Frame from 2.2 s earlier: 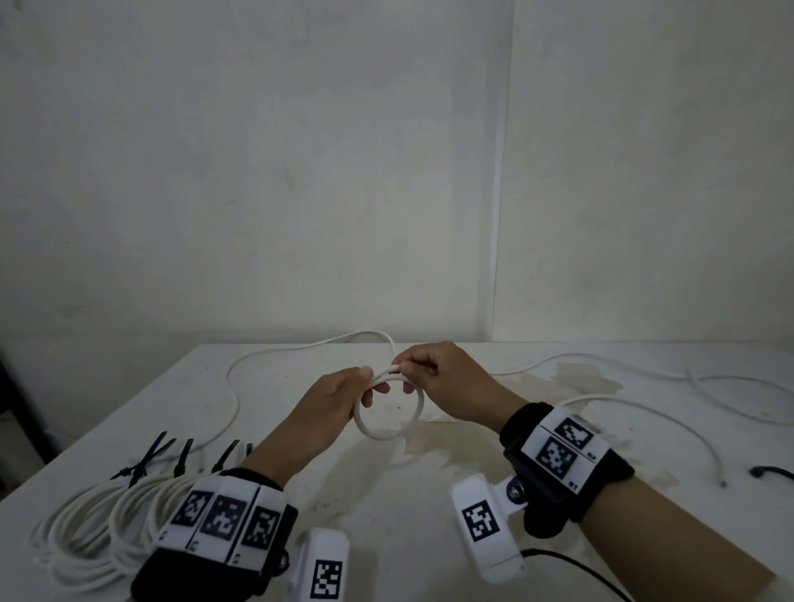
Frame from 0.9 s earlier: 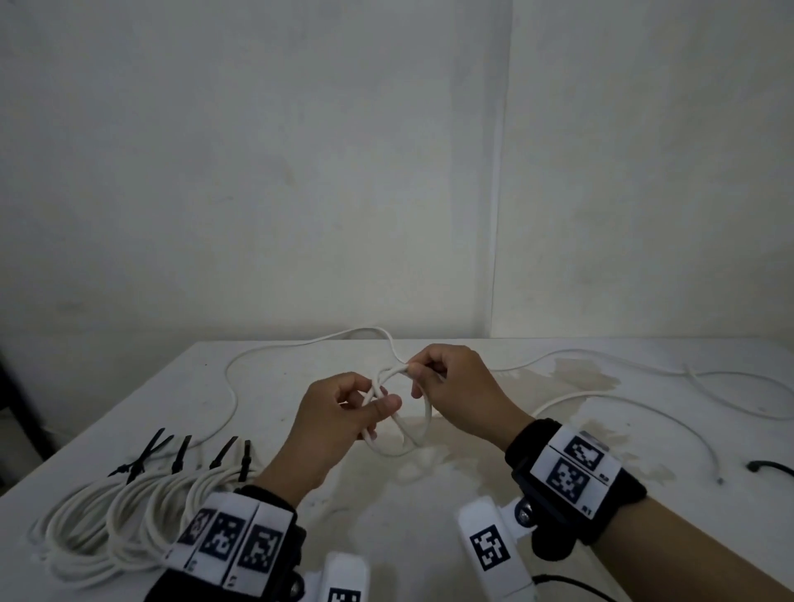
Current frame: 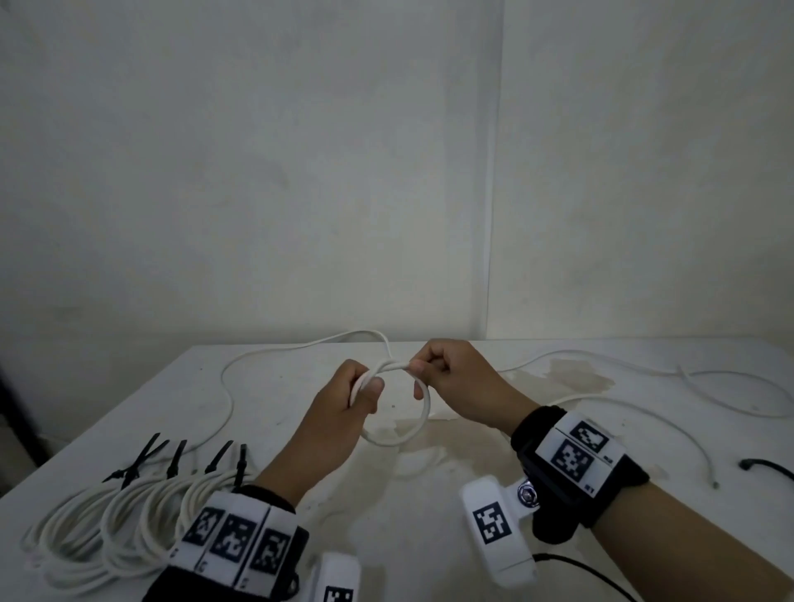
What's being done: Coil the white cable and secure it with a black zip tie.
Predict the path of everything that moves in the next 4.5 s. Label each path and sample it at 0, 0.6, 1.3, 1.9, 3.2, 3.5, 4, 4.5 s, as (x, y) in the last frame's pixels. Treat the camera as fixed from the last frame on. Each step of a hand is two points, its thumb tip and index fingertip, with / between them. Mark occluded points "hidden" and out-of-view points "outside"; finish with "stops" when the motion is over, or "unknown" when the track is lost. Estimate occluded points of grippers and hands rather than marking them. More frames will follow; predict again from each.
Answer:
white cable: (422, 420) (430, 424) (399, 342) (364, 390) (434, 455) (440, 448) (385, 379) (316, 352)
left hand: (376, 371)/(375, 393) (369, 379)/(378, 418) (291, 353)/(305, 380) (330, 362)/(340, 392) (400, 383)/(405, 414) (406, 370)/(408, 404) (320, 337)/(327, 360) (247, 320)/(254, 339)
right hand: (405, 360)/(412, 376) (414, 360)/(418, 375) (465, 361)/(461, 369) (394, 445)/(391, 444) (403, 373)/(414, 396) (413, 360)/(421, 390) (461, 355)/(446, 356) (425, 428)/(407, 399)

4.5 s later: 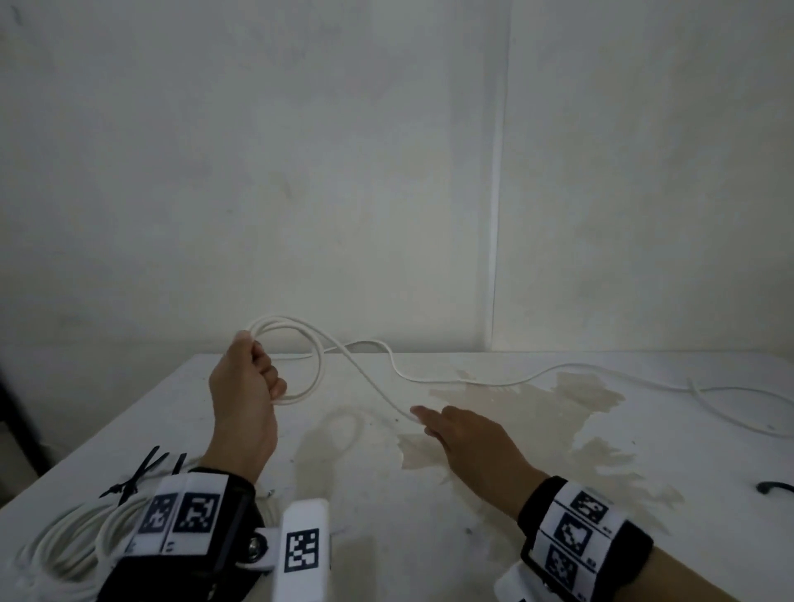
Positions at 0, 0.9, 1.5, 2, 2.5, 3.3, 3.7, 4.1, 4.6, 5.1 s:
white cable: (319, 366) (405, 476) (443, 481) (442, 488) (442, 494) (434, 481) (435, 491) (431, 488) (430, 470) (413, 465)
left hand: (249, 334)/(255, 354) (396, 402)/(406, 425) (405, 386)/(410, 424) (396, 394)/(415, 429) (408, 384)/(396, 422) (386, 373)/(377, 414) (388, 379)/(385, 418) (391, 373)/(387, 412) (380, 374)/(389, 413) (363, 369)/(369, 406)
right hand: (430, 445)/(411, 415) (390, 421)/(403, 414) (436, 377)/(436, 422) (430, 380)/(440, 410) (435, 379)/(428, 407) (415, 400)/(418, 428) (420, 415)/(417, 436) (422, 431)/(431, 441) (458, 348)/(435, 405) (424, 429)/(433, 394)

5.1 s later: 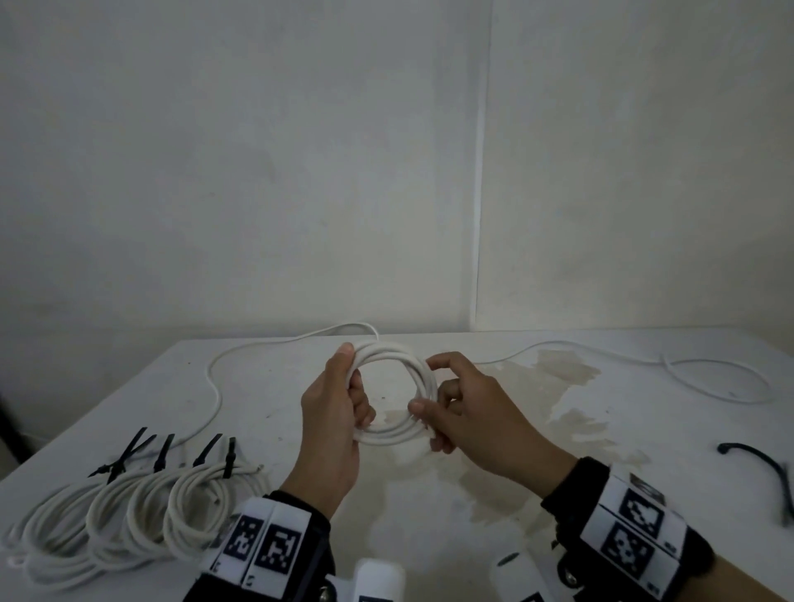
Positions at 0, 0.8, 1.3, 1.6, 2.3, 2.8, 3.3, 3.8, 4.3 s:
white cable: (397, 433) (401, 450) (412, 459) (418, 459) (479, 458) (553, 482) (631, 497) (641, 495) (621, 486)
black zip tie: hidden hidden outside outside outside outside outside outside (783, 430)
left hand: (347, 344)/(354, 379) (355, 379)/(383, 404) (381, 357)/(377, 395) (379, 362)/(388, 400) (443, 352)/(455, 394) (530, 372)/(539, 414) (588, 395)/(590, 430) (597, 393)/(601, 426) (574, 388)/(580, 421)
right hand: (407, 399)/(415, 367) (414, 359)/(402, 355) (418, 358)/(396, 351) (429, 360)/(407, 352) (489, 365)/(466, 348) (563, 380)/(533, 359) (704, 437)/(687, 420) outside (772, 421)/(744, 420)

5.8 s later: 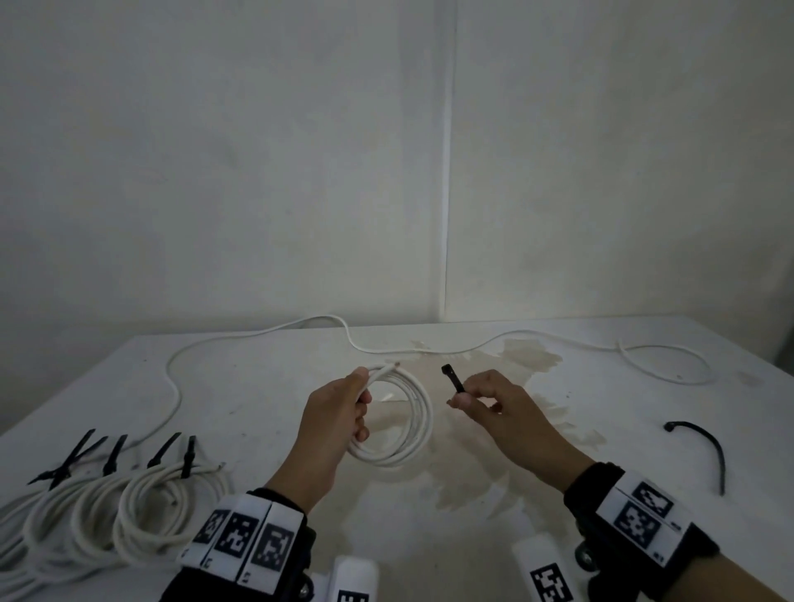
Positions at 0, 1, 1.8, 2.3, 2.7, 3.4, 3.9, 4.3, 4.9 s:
white cable: (407, 451) (407, 450) (406, 453) (417, 456) (417, 460) (411, 461) (404, 459) (407, 459) (438, 491)
black zip tie: (454, 380) (427, 407) (420, 387) (417, 375) (413, 377) (402, 383) (396, 376) (395, 363) (425, 373)
left hand: (365, 369)/(371, 401) (374, 365)/(393, 405) (382, 367)/(408, 376) (383, 366)/(408, 371) (391, 363)/(412, 379) (382, 364)/(405, 375) (385, 362)/(404, 375) (390, 362)/(404, 371) (423, 396)/(428, 407)
right hand: (454, 393)/(448, 405) (433, 399)/(433, 395) (434, 387)/(426, 367) (412, 393)/(409, 403) (413, 380)/(420, 411) (406, 389)/(420, 420) (396, 390)/(400, 410) (401, 375)/(404, 391) (418, 329)/(416, 355)

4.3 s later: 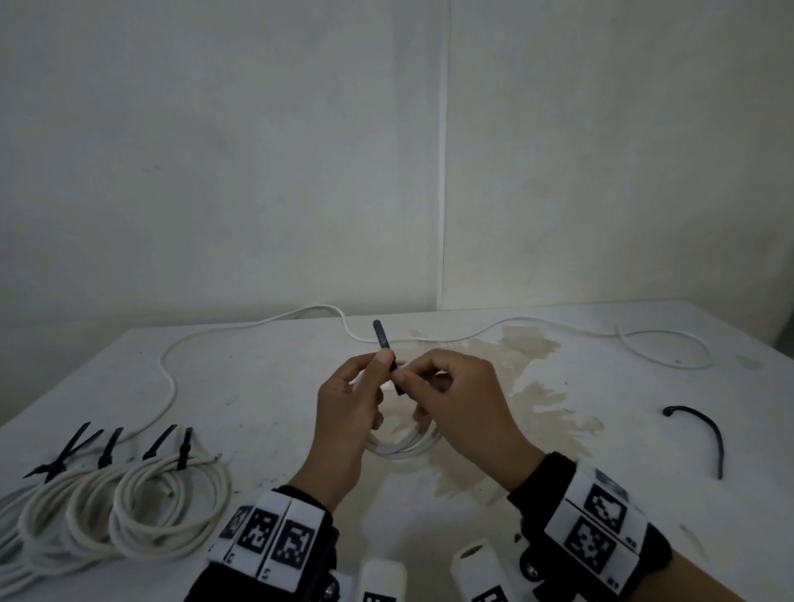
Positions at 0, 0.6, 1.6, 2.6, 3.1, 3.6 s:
white cable: (403, 448) (436, 478) (420, 469) (377, 442) (363, 454) (286, 501)
black zip tie: (387, 351) (421, 360) (395, 346) (309, 323) (308, 332) (222, 395)
left hand: (385, 351)/(399, 360) (419, 384)/(424, 395) (392, 361)/(398, 382) (296, 359)/(308, 384) (292, 382)/(308, 372) (201, 437)/(179, 466)
right hand: (396, 363)/(399, 380) (413, 316)/(411, 343) (395, 339)/(391, 355) (376, 343)/(336, 376) (350, 365)/(336, 401) (289, 395)/(288, 392)

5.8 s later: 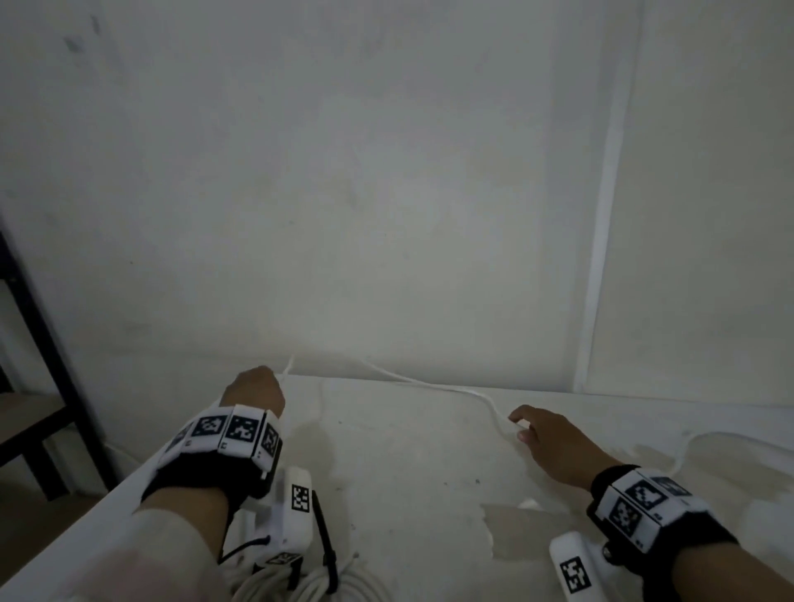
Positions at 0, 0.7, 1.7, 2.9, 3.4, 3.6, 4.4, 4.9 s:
long white cable: (478, 395) (568, 500) outside (720, 555) outside outside (571, 486) (622, 467)
left hand: (264, 390)/(261, 391) (456, 392)/(443, 391) (330, 366)/(344, 368) (463, 436)/(489, 458) (439, 441)/(466, 476) (443, 424)/(464, 450) (272, 358)/(308, 371) (170, 341)/(212, 355)
right hand: (521, 425)/(508, 418) (587, 496)/(567, 468) (610, 421)/(612, 437) (515, 542)/(520, 544) (521, 507)/(511, 475) (520, 514)/(513, 457) (548, 456)/(561, 447) (563, 431)/(582, 452)

